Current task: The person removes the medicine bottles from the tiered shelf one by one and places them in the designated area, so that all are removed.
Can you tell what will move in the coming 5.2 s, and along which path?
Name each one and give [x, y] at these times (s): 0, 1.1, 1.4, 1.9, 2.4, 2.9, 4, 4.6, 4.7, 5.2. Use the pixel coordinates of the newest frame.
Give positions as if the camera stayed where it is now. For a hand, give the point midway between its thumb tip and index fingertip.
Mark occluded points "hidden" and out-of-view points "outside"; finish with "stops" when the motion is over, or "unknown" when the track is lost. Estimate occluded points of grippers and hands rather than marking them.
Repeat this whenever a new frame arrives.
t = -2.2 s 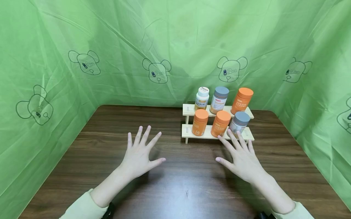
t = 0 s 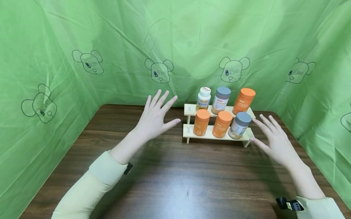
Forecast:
small white medicine bottle: [203, 99] [203, 99] [203, 99] [203, 99] [203, 99] [202, 98] [183, 95] [169, 102] [169, 103] [168, 109]
left hand: [178, 108] [197, 89] [200, 88] [204, 89] [203, 90] [203, 91] [182, 86] [167, 92] [167, 94] [167, 102]

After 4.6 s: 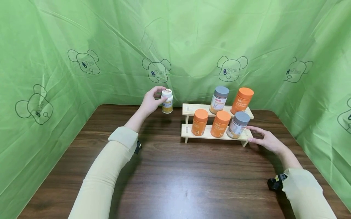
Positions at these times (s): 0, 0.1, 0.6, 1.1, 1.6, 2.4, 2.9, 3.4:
small white medicine bottle: [167, 102] [167, 103] [167, 109] [166, 112] stops
left hand: [165, 92] [165, 94] [165, 102] [164, 105] [165, 103] [170, 95] [178, 89] [190, 84]

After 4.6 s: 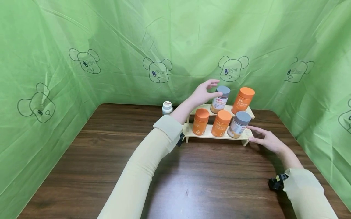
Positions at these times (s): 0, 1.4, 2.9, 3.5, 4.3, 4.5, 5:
gray-capped medicine bottle: [220, 99] [219, 100] [193, 92] [176, 93] [151, 94] [148, 97] [148, 104]

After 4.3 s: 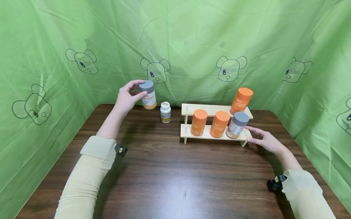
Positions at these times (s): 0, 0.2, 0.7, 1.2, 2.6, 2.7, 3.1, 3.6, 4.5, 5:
gray-capped medicine bottle: [148, 95] [146, 98] [146, 105] [148, 109] stops
left hand: [144, 86] [142, 89] [142, 98] [145, 102] [145, 100] [146, 99] [150, 94] [158, 88] [187, 78] [207, 76]

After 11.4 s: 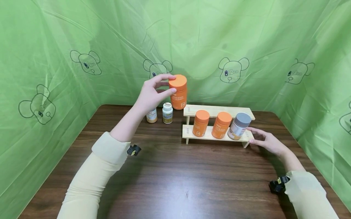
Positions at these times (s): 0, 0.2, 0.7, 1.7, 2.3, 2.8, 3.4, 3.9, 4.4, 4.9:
orange medicine bottle: [178, 92] [171, 93] [150, 97] [131, 104] [135, 111] stops
left hand: [174, 83] [165, 85] [143, 89] [124, 99] [130, 104] [130, 104] [129, 104] [133, 102] [145, 101] [161, 102]

